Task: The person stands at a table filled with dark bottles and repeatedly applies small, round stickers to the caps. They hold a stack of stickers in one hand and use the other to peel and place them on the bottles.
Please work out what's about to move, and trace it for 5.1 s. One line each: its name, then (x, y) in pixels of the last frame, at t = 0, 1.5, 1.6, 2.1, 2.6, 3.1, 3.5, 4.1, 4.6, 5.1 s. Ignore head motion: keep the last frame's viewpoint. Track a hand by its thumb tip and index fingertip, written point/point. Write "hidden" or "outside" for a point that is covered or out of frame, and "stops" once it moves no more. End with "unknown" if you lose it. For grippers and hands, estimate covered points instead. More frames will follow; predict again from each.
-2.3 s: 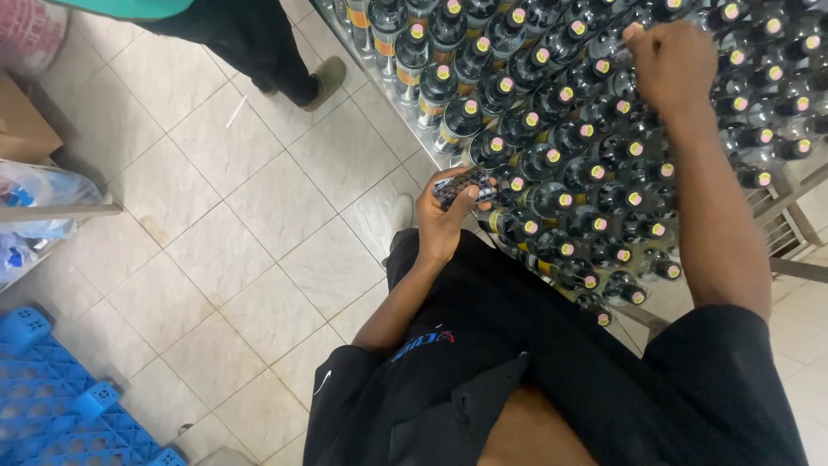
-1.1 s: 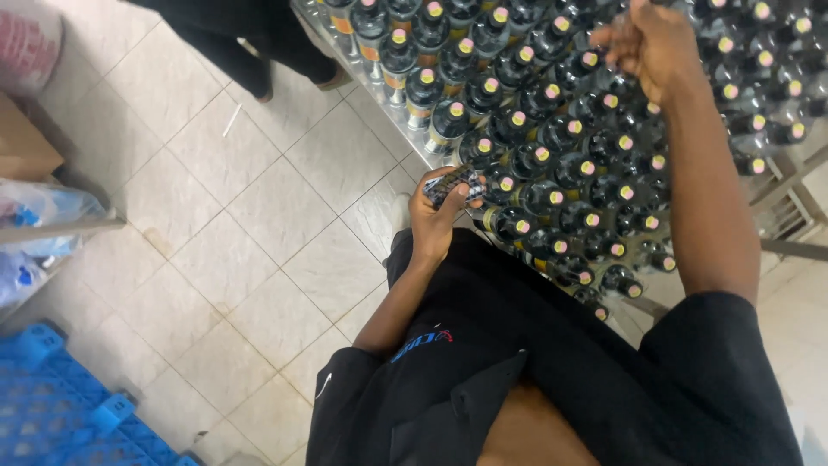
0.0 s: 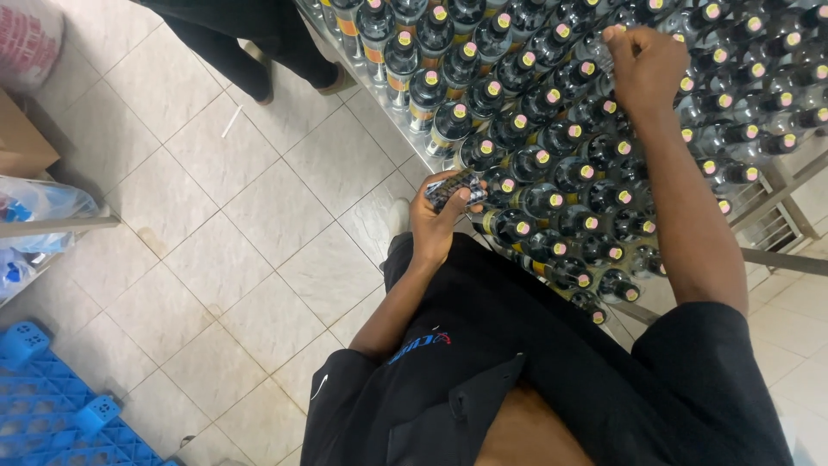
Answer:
stack of printed plastic seals: (454, 190) (518, 178) (528, 184) (521, 203) (465, 109) (456, 59) (464, 59) (477, 58) (468, 53) (471, 55)
clear plastic cap seal: hidden hidden hidden (638, 91) (620, 38) (639, 43) (625, 44) (610, 46) (609, 51) (610, 52)
left hand: (468, 191)/(462, 176) (534, 188)/(530, 162) (547, 192)/(545, 166) (536, 206)/(529, 190) (479, 112)/(474, 99) (467, 62)/(466, 51) (477, 64)/(478, 56) (491, 61)/(492, 54) (481, 55)/(483, 49) (483, 58)/(489, 51)
right hand: (610, 30)/(635, 70) (556, 161)/(556, 148) (547, 184)/(553, 175) (660, 84)/(651, 98) (641, 17)/(652, 54) (665, 26)/(669, 69) (637, 26)/(647, 76) (591, 40)/(623, 44) (597, 57)/(621, 42) (592, 54)/(615, 53)

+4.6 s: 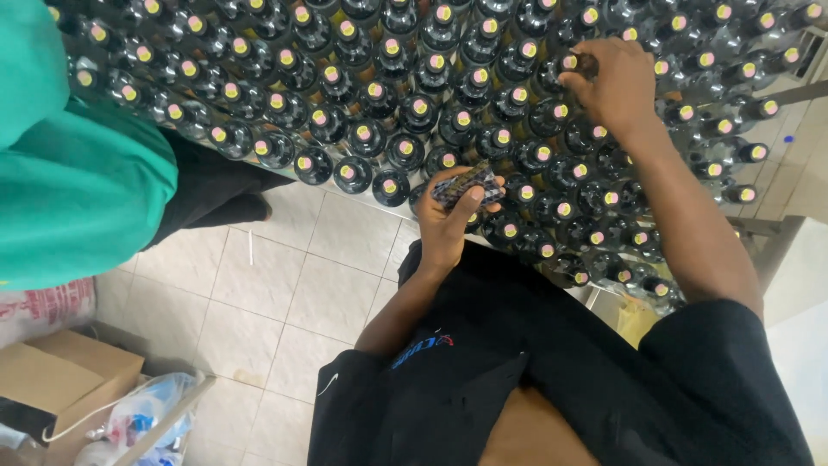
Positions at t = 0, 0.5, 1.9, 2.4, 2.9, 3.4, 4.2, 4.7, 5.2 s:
stack of printed plastic seals: (467, 188) (473, 193) (524, 220) (521, 219) (519, 219) (518, 216) (518, 216) (528, 210) (543, 208)
clear plastic cap seal: (571, 65) (571, 62) (630, 70) (610, 79) (606, 79) (605, 77) (603, 75) hidden hidden
left hand: (481, 189)/(476, 174) (487, 196)/(485, 177) (542, 222)/(530, 202) (538, 220)/(528, 203) (537, 218)/(527, 201) (534, 216)/(523, 198) (535, 217)/(526, 200) (541, 211)/(532, 189) (558, 209)/(550, 189)
right hand: (562, 75)/(576, 51) (555, 73)/(575, 59) (638, 46)/(675, 81) (612, 64)/(649, 96) (596, 93)/(615, 63) (595, 88)/(610, 64) (590, 89)/(611, 63) (585, 133)/(598, 135) (585, 181)/(583, 177)

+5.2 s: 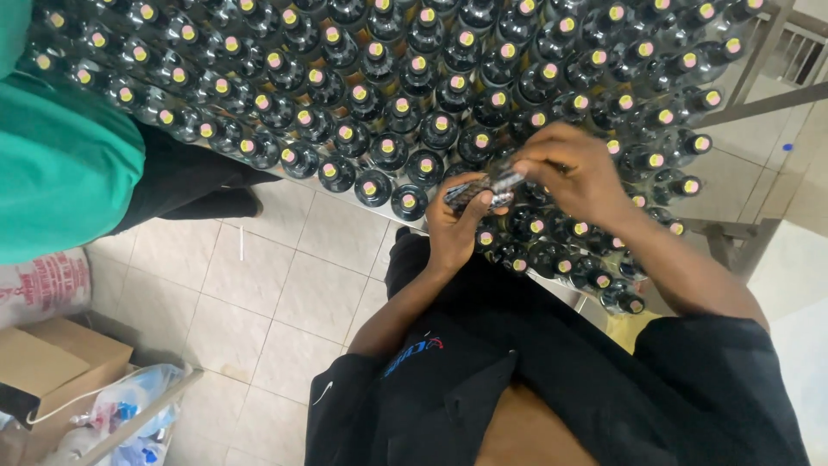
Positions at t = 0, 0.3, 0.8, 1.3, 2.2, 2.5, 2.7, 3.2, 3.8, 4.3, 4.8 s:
stack of printed plastic seals: (475, 194) (460, 194) (463, 172) (469, 195) (468, 194) (460, 182) (457, 175) (445, 188) stops
clear plastic cap seal: (507, 177) (564, 56) (491, 163) outside outside hidden hidden hidden hidden hidden hidden
left hand: (488, 195)/(483, 175) (473, 193)/(472, 179) (476, 173)/(471, 152) (478, 201)/(471, 180) (479, 198)/(476, 180) (469, 183)/(466, 166) (465, 177)/(464, 158) (456, 189)/(452, 171) (449, 187)/(447, 170) stops
right hand: (516, 167)/(514, 163) (585, 38)/(586, 50) (496, 162)/(496, 154) outside outside (525, 73)/(518, 69) (478, 168)/(482, 156) outside outside outside outside

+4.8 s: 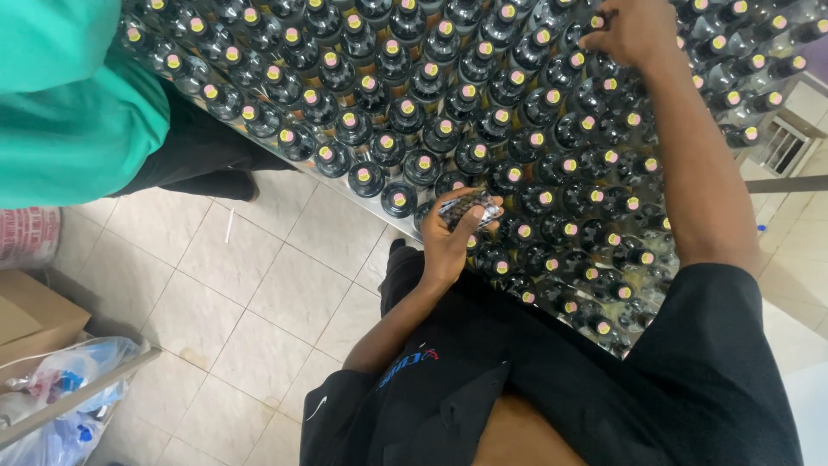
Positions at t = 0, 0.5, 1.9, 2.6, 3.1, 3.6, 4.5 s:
stack of printed plastic seals: (468, 208) (470, 199) (467, 188) (449, 197) stops
clear plastic cap seal: hidden hidden hidden (566, 30) (566, 30) (561, 34) (551, 39)
left hand: (480, 209)/(478, 192) (481, 196)/(481, 179) (475, 184)/(472, 167) (457, 198)/(454, 180) stops
right hand: (578, 38)/(609, 32) (532, 97)/(532, 91) (497, 183)/(495, 180) (568, 9)/(606, 45) (576, 8)/(606, 43) (566, 11)/(604, 44) (531, 53)/(556, 50)

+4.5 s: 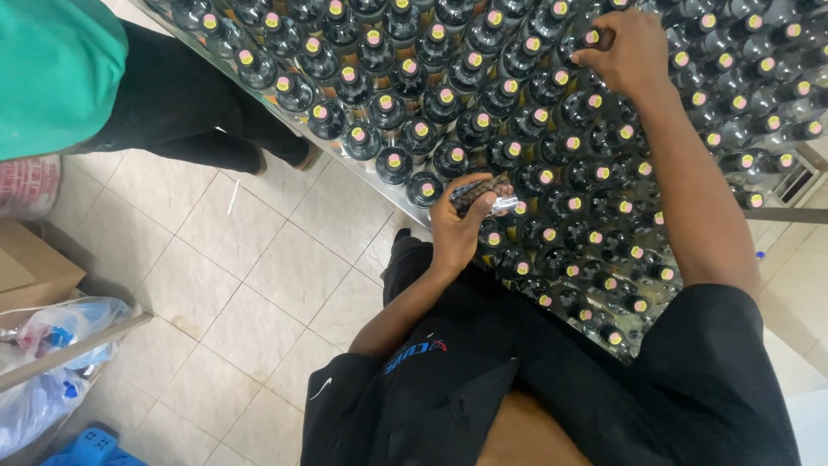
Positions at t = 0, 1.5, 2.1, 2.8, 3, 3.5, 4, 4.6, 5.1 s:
stack of printed plastic seals: (483, 195) (465, 202) (469, 201) (481, 207) (483, 205) (501, 219) (496, 216) (477, 215) (478, 214)
clear plastic cap seal: hidden (576, 65) (558, 76) (560, 77) (562, 80) hidden hidden hidden hidden
clear plastic cap seal: hidden hidden hidden hidden hidden hidden (544, 190) (561, 106) (543, 114)
left hand: (491, 196)/(488, 178) (483, 203)/(480, 184) (486, 202)/(485, 185) (501, 206)/(498, 186) (502, 204)/(500, 183) (518, 224)/(518, 197) (515, 217)/(519, 197) (495, 217)/(497, 196) (495, 214)/(498, 196)
right hand: (571, 51)/(597, 51) (577, 45)/(618, 78) (544, 75)/(570, 62) (545, 100)/(557, 58) (556, 99)/(572, 62) (523, 216)/(519, 208) (560, 177)/(554, 189) (564, 87)/(583, 119) (536, 104)/(546, 112)

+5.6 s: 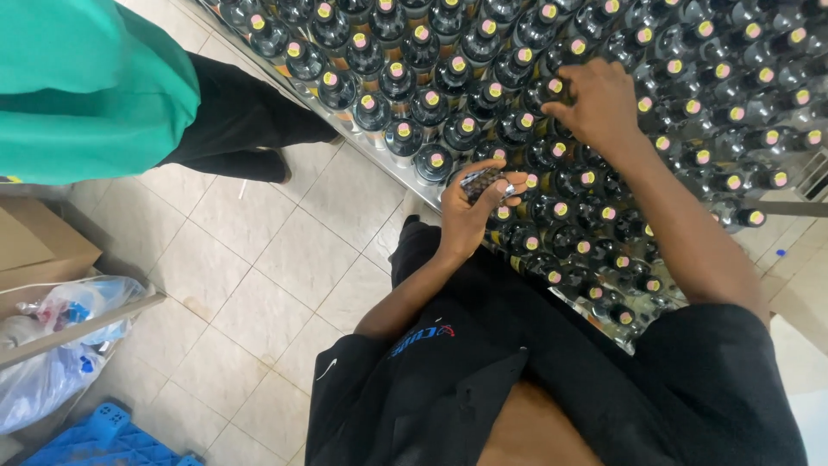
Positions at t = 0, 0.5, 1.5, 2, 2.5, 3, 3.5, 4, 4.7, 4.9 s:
stack of printed plastic seals: (485, 184) (496, 191) (466, 184) (461, 183) (465, 183) (467, 183) (476, 188) (443, 188) (423, 186) (423, 186)
clear plastic cap seal: hidden hidden (549, 122) (545, 119) (527, 117) (528, 120) (524, 123) hidden hidden hidden
clear plastic cap seal: hidden hidden hidden hidden hidden hidden hidden (530, 139) (496, 153) (498, 154)
left hand: (505, 181)/(507, 164) (513, 200)/(516, 168) (476, 184)/(472, 161) (470, 183)/(466, 161) (473, 182)/(471, 160) (477, 184)/(472, 160) (492, 191)/(484, 163) (455, 185)/(450, 164) (433, 181)/(427, 163) (433, 179)/(429, 161)
right hand: (542, 107)/(561, 72) (516, 208)/(514, 191) (553, 104)/(568, 125) (549, 98)/(559, 115) (528, 104)/(535, 114) (515, 138)/(527, 106) (493, 192)/(498, 173) (538, 129)/(549, 137) (491, 153)/(501, 142) (491, 168)/(499, 140)

